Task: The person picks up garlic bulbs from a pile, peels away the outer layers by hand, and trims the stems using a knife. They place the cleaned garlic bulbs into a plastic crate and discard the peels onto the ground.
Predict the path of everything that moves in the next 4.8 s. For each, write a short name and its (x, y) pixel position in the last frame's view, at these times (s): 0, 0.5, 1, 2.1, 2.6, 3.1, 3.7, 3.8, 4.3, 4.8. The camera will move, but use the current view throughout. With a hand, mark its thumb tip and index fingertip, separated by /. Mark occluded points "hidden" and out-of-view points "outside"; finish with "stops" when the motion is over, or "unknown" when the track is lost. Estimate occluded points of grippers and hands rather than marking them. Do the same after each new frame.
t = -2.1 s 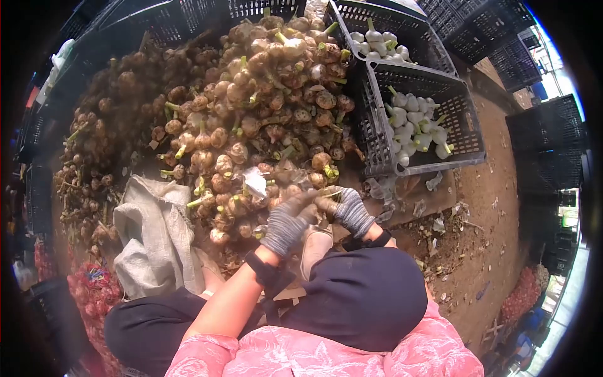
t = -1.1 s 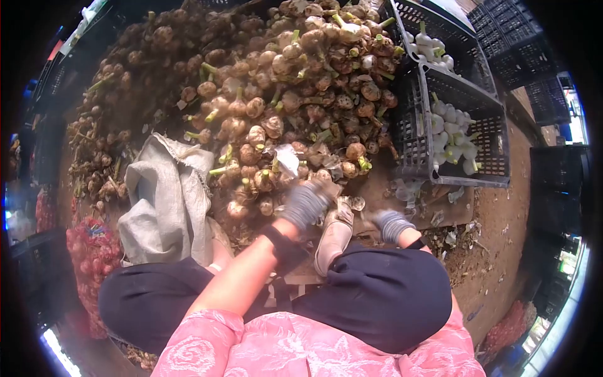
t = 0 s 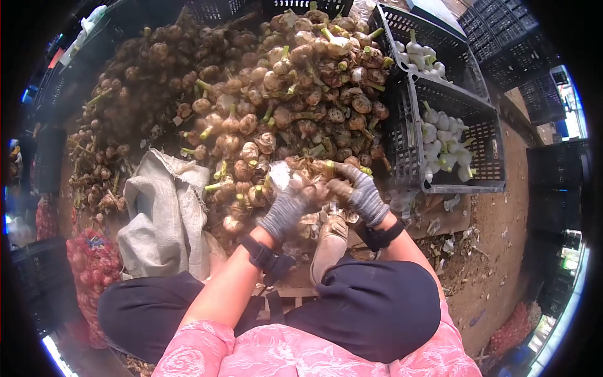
garlic bulb with green stem: (314, 189) (319, 182) (316, 185) (310, 194) (311, 209) (314, 197) (317, 199) (313, 195) (321, 207) (320, 207)
strip of garlic peel: hidden hidden hidden hidden hidden hidden (366, 163) (364, 166) (353, 166) (355, 166)
brown garlic peel: hidden hidden hidden (327, 169) (382, 145) hidden hidden hidden hidden hidden
left hand: (315, 189)/(317, 180) (335, 202)/(315, 158) (334, 205)/(314, 165) (303, 189)/(312, 180) (293, 186)/(323, 188) (316, 197)/(321, 178) (321, 218)/(326, 197) (319, 220)/(324, 205) (330, 225)/(325, 182) (328, 228)/(323, 185)
right hand: (330, 183)/(325, 172) (331, 169)/(325, 166) (332, 182)/(327, 176) (331, 187)/(334, 178) (378, 159)/(379, 161) (333, 208)/(332, 181) (351, 174)/(350, 166) (352, 177)/(350, 166) (347, 181)/(341, 169) (345, 180)/(340, 172)

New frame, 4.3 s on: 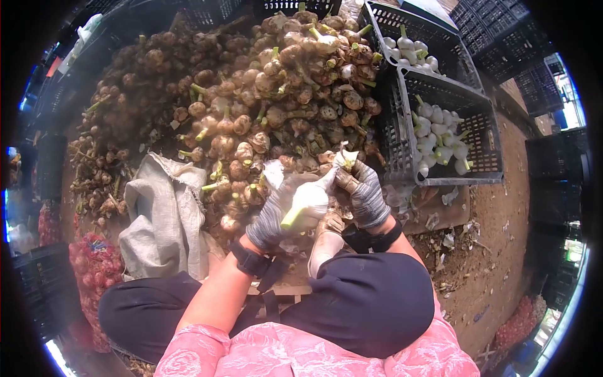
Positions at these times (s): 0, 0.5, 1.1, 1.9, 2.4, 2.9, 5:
garlic bulb with green stem: (310, 201) (309, 200) (306, 197) (425, 146) hidden hidden hidden
garlic bulb with green stem: (346, 160) (346, 160) (346, 160) (346, 160) (337, 172) (316, 193) (310, 183)
strip of garlic peel: (342, 159) (343, 160) (345, 155) (400, 148) (347, 147) hidden hidden
left hand: (319, 218)/(314, 176) (317, 221)/(313, 179) (305, 202)/(306, 175) (305, 204)/(306, 182) (310, 204)/(302, 181) (320, 209)/(312, 176) (314, 200)/(310, 165)
right hand: (336, 174)/(330, 164) (333, 173)/(330, 166) (343, 164)/(338, 157) (402, 174)/(399, 150) (345, 181)/(342, 168) (315, 187)/(318, 177) (340, 213)/(342, 195)

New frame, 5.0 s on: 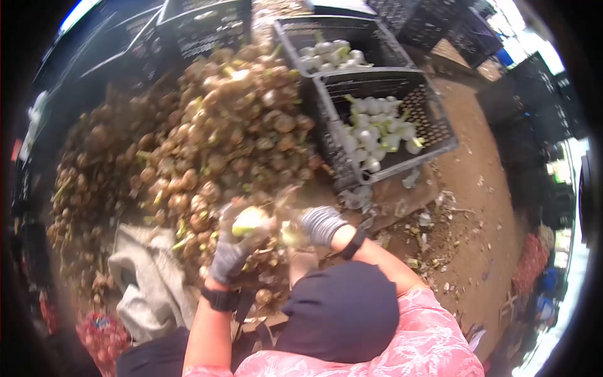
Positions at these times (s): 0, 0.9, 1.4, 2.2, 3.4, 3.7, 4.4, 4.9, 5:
garlic bulb with green stem: (252, 222) (215, 346) outside (158, 258) (322, 72) (344, 63) hidden hidden hidden
bunch of peeled garlic bulbs: hidden hidden hidden hidden hidden hidden (348, 137) (357, 139) (365, 128)
left hand: (262, 236)/(250, 205) (281, 302)/(232, 247) outside (180, 234)/(197, 190) (304, 100)/(304, 90) (284, 111)/(282, 108) (272, 146)/(271, 144) (263, 155)/(262, 151) (261, 156)/(260, 151)
right hand: (299, 235)/(297, 217) (267, 308)/(267, 270) outside (283, 180)/(284, 176) (306, 126)/(307, 101) (333, 98)/(327, 85) (357, 131)/(356, 117) (371, 132)/(370, 129) (381, 125)/(379, 121)

